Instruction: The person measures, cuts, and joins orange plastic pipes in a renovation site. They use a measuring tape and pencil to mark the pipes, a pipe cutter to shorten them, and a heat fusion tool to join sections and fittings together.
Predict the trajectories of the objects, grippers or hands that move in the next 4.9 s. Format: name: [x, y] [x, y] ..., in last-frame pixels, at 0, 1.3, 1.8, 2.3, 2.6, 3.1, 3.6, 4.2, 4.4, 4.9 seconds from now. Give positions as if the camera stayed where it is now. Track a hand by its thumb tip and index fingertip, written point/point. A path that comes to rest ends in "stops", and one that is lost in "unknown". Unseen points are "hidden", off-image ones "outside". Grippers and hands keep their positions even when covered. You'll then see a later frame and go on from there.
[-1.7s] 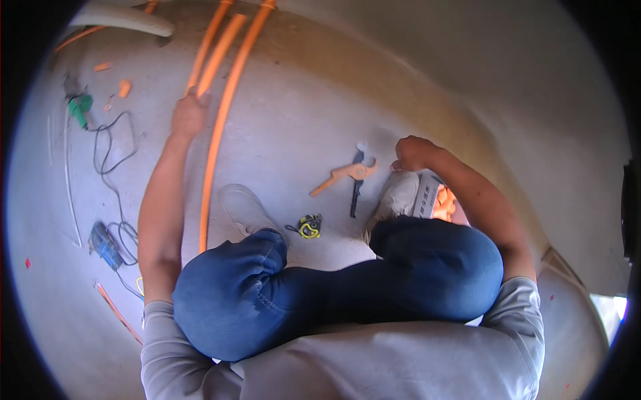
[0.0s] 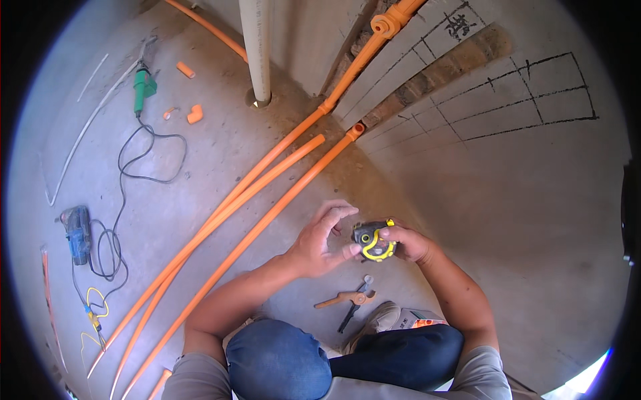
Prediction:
yellow and black tape measure: [375, 241] [498, 204] outside outside outside outside outside outside outside outside
left hand: [362, 253]/[358, 213] [293, 173]/[291, 172] [299, 124]/[300, 119] [318, 114]/[319, 111] [317, 117]/[319, 108] [315, 119]/[318, 111] [316, 123]/[320, 107] stops
right hand: [376, 226]/[357, 231] [541, 218]/[546, 206] unknown

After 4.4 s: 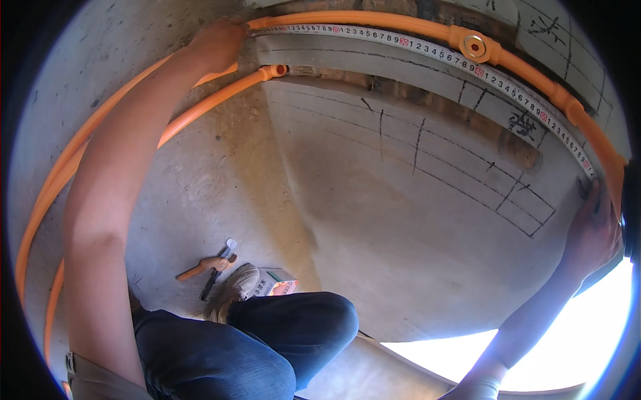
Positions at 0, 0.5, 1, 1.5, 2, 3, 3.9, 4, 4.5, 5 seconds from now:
long orange pipe: [60, 180] [60, 180] [60, 180] [60, 180] [60, 180] [60, 180] [60, 180] [60, 180] [60, 180] [85, 149]
yellow and black tape measure: [597, 186] [596, 183] [596, 186] [595, 182] [596, 177] [595, 179] [591, 176] [586, 173] [446, 297] [292, 288]
left hand: [228, 43]/[246, 22] [224, 43]/[246, 19] [251, 162]/[261, 152] [305, 313]/[317, 308] [306, 327]/[313, 322] [310, 348]/[310, 344] [285, 328]/[290, 324] [281, 326]/[285, 321] [174, 200]/[177, 187] [90, 143]/[87, 107]
right hand: [595, 181]/[601, 175] [595, 181]/[603, 175] [594, 184]/[600, 176] [597, 179]/[604, 170] [598, 175]/[607, 166] [596, 175]/[602, 169] [597, 183]/[599, 178] [593, 183]/[595, 176] [452, 294]/[453, 291] [289, 277]/[286, 278]

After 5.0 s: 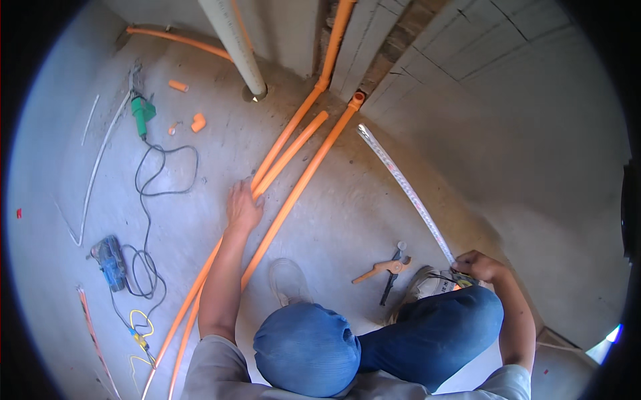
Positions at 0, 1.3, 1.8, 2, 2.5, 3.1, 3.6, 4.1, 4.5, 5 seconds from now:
long orange pipe: [256, 192] [281, 189] [283, 195] [294, 180] [307, 178] [304, 184] [301, 187] [278, 216] [268, 234] [268, 237]
yellow and black tape measure: [464, 276] [283, 227] [280, 239] [273, 250] [269, 272] [268, 269] [265, 270] stops
left hand: [262, 192]/[251, 174] [276, 192]/[276, 205] [282, 193]/[284, 203] [291, 180]/[293, 188] [301, 183]/[304, 193] [313, 184]/[305, 197] [303, 175]/[310, 192] [275, 212]/[280, 223] [272, 219]/[274, 230] [272, 222]/[277, 232]
right hand: [458, 263]/[458, 267] [290, 203]/[277, 207] [286, 212]/[273, 218] [278, 221]/[264, 230] [271, 233]/[257, 246] [270, 232]/[255, 245] [268, 233]/[254, 242] [273, 230]/[258, 240] [276, 227]/[259, 241] [278, 227]/[260, 242]

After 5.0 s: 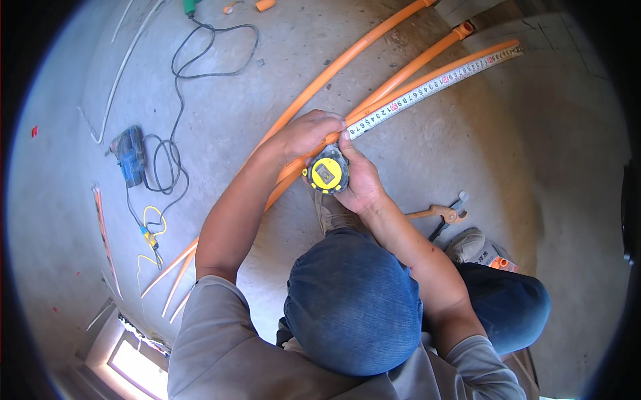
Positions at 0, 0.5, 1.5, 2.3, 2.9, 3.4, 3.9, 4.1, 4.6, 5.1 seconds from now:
long orange pipe: [330, 138] [332, 139] [372, 119] [409, 189] [411, 198] [408, 223] [410, 227] [414, 225] [426, 233] [417, 237]
yellow and black tape measure: [327, 172] [328, 172] [417, 178] [493, 206] stops
orange and black pipe cutter: [446, 214] [446, 214] [446, 214] [437, 209] [439, 220] [415, 226] [407, 227] [403, 228] [400, 227] [394, 231]
left hand: [343, 121]/[344, 135] [345, 122]/[348, 135] [350, 129]/[349, 138] [371, 173]/[366, 177] [386, 181]/[380, 179] [393, 196]/[384, 185] [393, 204]/[384, 198] [389, 208]/[381, 202] [400, 211]/[384, 200] [396, 213]/[376, 203]
right hand: [349, 129]/[320, 142] [351, 130]/[321, 142] [428, 152]/[432, 160] [441, 199]/[461, 213] [424, 227]/[434, 227] [420, 255]/[425, 228] [413, 251]/[421, 218] [409, 254]/[416, 222] [399, 250]/[407, 232] [396, 253]/[404, 234]

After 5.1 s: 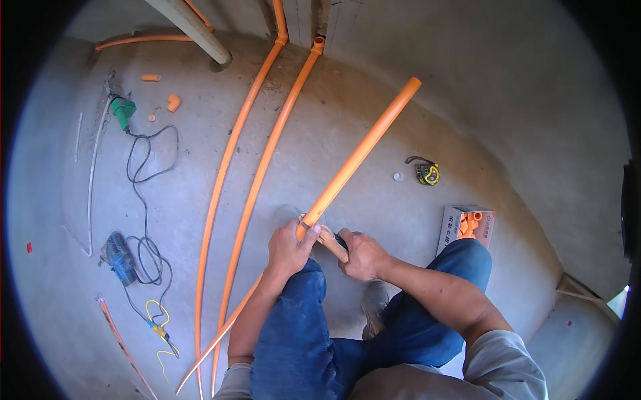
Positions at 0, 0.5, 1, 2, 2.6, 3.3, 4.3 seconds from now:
long orange pipe: [303, 228] [270, 266] [285, 227] [236, 296] [202, 307] [194, 284] [194, 284]
short orange pipe piece: hidden [343, 153] [335, 143] [282, 201] [230, 227] [333, 212] [230, 277]
orange and black pipe cutter: [330, 241] [312, 249] [300, 252] [368, 203] [379, 201] stops
left hand: [319, 224]/[307, 225] [303, 213]/[284, 200] [322, 180]/[311, 168] [275, 232]/[267, 229] [219, 255]/[210, 246] [312, 244]/[303, 240] [297, 259]/[284, 251]
right hand: [344, 259]/[346, 240] [328, 264]/[330, 253] [315, 264]/[316, 254] [350, 217]/[359, 189] [362, 214]/[362, 200] [348, 226]/[352, 207] [315, 249]/[307, 240]

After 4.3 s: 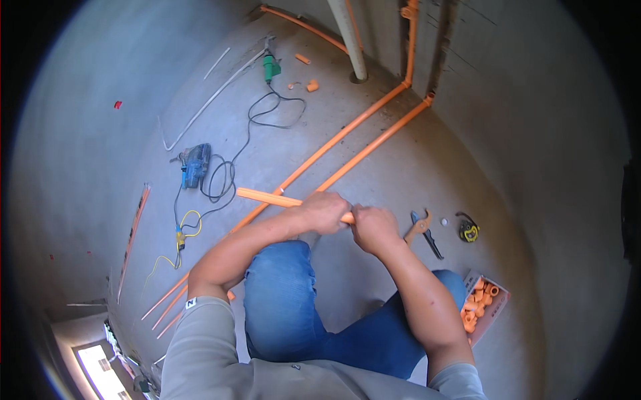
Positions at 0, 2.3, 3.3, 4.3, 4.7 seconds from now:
short orange pipe piece: [292, 203] hidden [391, 189] [376, 214] [364, 228]
green heat fusion tool: [270, 65] [388, 191] [368, 251] stops
left hand: [345, 221]/[340, 212] [357, 211]/[356, 204] [322, 215]/[332, 211] [278, 274]/[278, 272] [275, 259]/[274, 258]

